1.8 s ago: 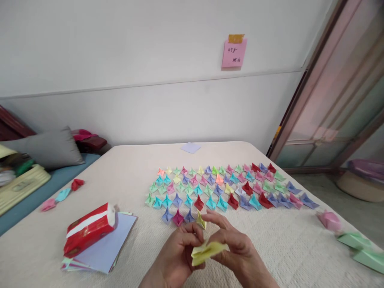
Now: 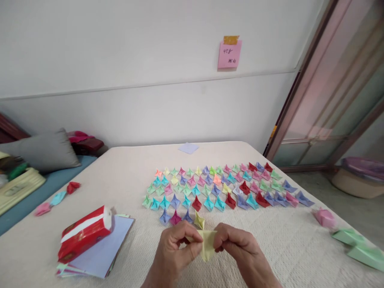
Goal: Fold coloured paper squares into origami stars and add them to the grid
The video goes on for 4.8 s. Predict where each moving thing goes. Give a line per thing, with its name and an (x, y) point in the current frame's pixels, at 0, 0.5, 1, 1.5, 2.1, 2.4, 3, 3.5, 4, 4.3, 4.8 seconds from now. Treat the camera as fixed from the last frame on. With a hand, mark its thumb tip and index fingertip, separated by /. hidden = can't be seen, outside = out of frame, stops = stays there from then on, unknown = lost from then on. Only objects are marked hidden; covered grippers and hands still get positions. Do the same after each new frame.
pale yellow origami paper: (208, 242) (205, 241) (202, 242) (204, 243) (201, 244) (203, 250) (202, 237) (200, 234) (199, 226) (201, 229) (203, 233)
left hand: (201, 244)/(202, 245) (203, 241)/(199, 222) (202, 241)/(198, 221) (205, 244)/(200, 220) (208, 242)/(203, 243) (205, 239)/(195, 247) (213, 238)/(211, 247) (205, 236)/(206, 239) (200, 228)/(198, 227) (201, 232)/(197, 227) (202, 239)/(203, 225)
right hand: (218, 242)/(218, 253) (211, 241)/(211, 242) (211, 237)/(211, 247) (209, 240)/(213, 254) (206, 241)/(211, 255) (204, 243)/(211, 258) (207, 236)/(210, 245) (209, 231)/(217, 247) (213, 228)/(212, 232) (212, 234)/(211, 233) (206, 237)/(204, 240)

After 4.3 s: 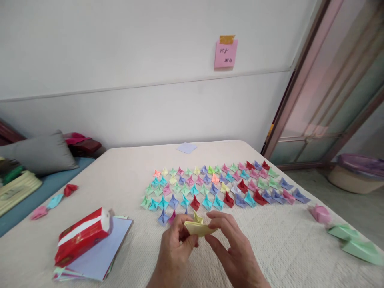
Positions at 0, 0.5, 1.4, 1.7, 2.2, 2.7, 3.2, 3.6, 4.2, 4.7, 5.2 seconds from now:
pale yellow origami paper: (199, 229) (202, 232) (206, 241) (204, 240) (206, 240) (204, 237) (203, 235) stops
left hand: (200, 232)/(195, 227) (200, 238)/(201, 225) (203, 238)/(202, 240) (202, 240)/(199, 239) (205, 236)/(205, 241) (200, 236)/(202, 239) (203, 238)/(199, 239) (201, 238)/(201, 237) (198, 228)/(200, 232) (199, 233)/(202, 230) (202, 234)/(204, 232)
right hand: (210, 233)/(209, 233) (204, 237)/(203, 239) (209, 234)/(218, 245) (208, 237)/(214, 239) (206, 231)/(211, 238) (210, 236)/(214, 241) (212, 237)/(212, 245) (208, 225)/(209, 240) (204, 236)/(210, 240) (207, 232)/(207, 238) (205, 230)/(207, 238)

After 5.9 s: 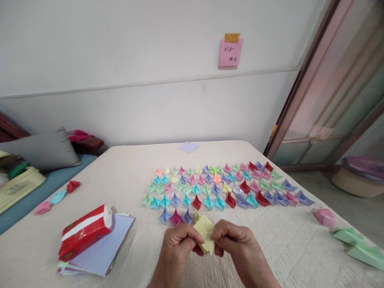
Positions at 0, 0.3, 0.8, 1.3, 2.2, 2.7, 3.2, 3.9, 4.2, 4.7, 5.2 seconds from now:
pale yellow origami paper: (205, 234) (205, 232) (204, 230) (204, 231) (203, 226) (205, 226) (206, 229) (206, 230) (205, 230) (202, 235) (207, 224)
left hand: (198, 237)/(204, 243) (198, 237)/(204, 244) (204, 244)/(199, 242) (205, 244)/(200, 241) (198, 239)/(197, 244) (198, 241)/(202, 249) (199, 243)/(203, 251) (198, 226)/(199, 218) (196, 224)/(198, 218) (205, 233)/(198, 220) (206, 231)/(199, 222)
right hand: (212, 237)/(213, 241) (214, 238)/(212, 242) (211, 240)/(208, 237) (208, 245)/(207, 234) (208, 237)/(213, 226) (210, 226)/(211, 233) (209, 228)/(212, 240) (210, 229)/(212, 240) (209, 230)/(213, 241) (204, 234)/(210, 247) (209, 224)/(216, 237)

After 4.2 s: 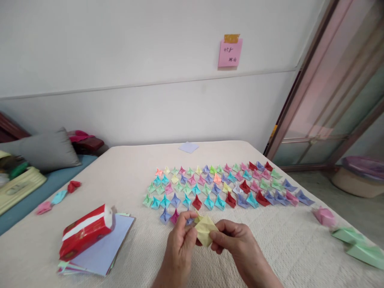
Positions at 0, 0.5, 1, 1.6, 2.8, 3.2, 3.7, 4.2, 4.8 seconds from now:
pale yellow origami paper: (205, 230) (202, 234) (207, 223) (207, 226) (205, 234) (208, 241) (203, 235) (205, 235) (204, 240)
left hand: (196, 224)/(198, 217) (205, 232)/(198, 220) (206, 230)/(199, 221) (200, 232)/(198, 226) (203, 232)/(205, 234) (201, 240)/(206, 243) (203, 234)/(197, 221) (202, 232)/(202, 233) (211, 240)/(206, 247)
right hand: (209, 229)/(213, 240) (204, 233)/(210, 246) (209, 224)/(216, 236) (215, 234)/(211, 211) (208, 233)/(212, 238) (217, 242)/(216, 245) (213, 242)/(210, 228) (211, 229)/(213, 244) (205, 237)/(210, 254)

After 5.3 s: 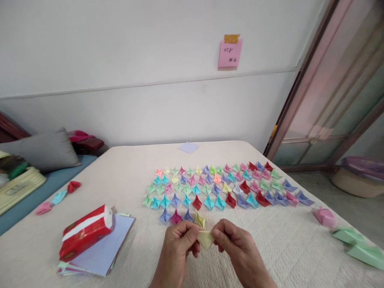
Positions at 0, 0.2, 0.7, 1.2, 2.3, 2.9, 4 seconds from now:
pale yellow origami paper: (205, 238) (204, 238) (204, 228) (202, 229) (210, 243) (205, 234) (205, 232)
left hand: (200, 227)/(203, 239) (199, 226)/(203, 234) (203, 231)/(205, 240) (204, 232)/(206, 241) (208, 237)/(207, 242) (208, 237)/(200, 233) (206, 235)/(202, 221)
right hand: (212, 230)/(216, 246) (211, 228)/(216, 245) (215, 232)/(210, 227) (213, 233)/(205, 230) (210, 232)/(214, 246) (208, 232)/(212, 233) (204, 235)/(207, 231)

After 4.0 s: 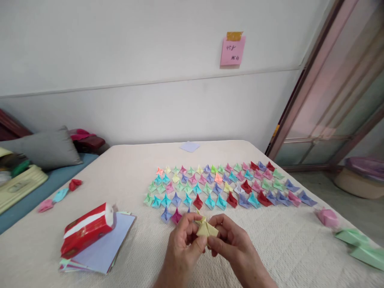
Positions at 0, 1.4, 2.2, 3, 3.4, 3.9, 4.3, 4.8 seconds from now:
pale yellow origami paper: (206, 231) (207, 237) (205, 235) (205, 234) (207, 238) (206, 228) (212, 246) (206, 236)
left hand: (207, 234)/(203, 220) (206, 234)/(204, 237) (199, 238)/(203, 240) (208, 235)/(197, 232) (208, 240)/(200, 233) (205, 231)/(198, 218) (208, 245)/(210, 222) (208, 237)/(201, 239)
right hand: (205, 235)/(208, 230) (205, 234)/(210, 240) (208, 238)/(207, 249) (212, 233)/(220, 239) (209, 239)/(216, 237) (214, 231)/(219, 236) (209, 241)/(211, 249) (207, 241)/(210, 241)

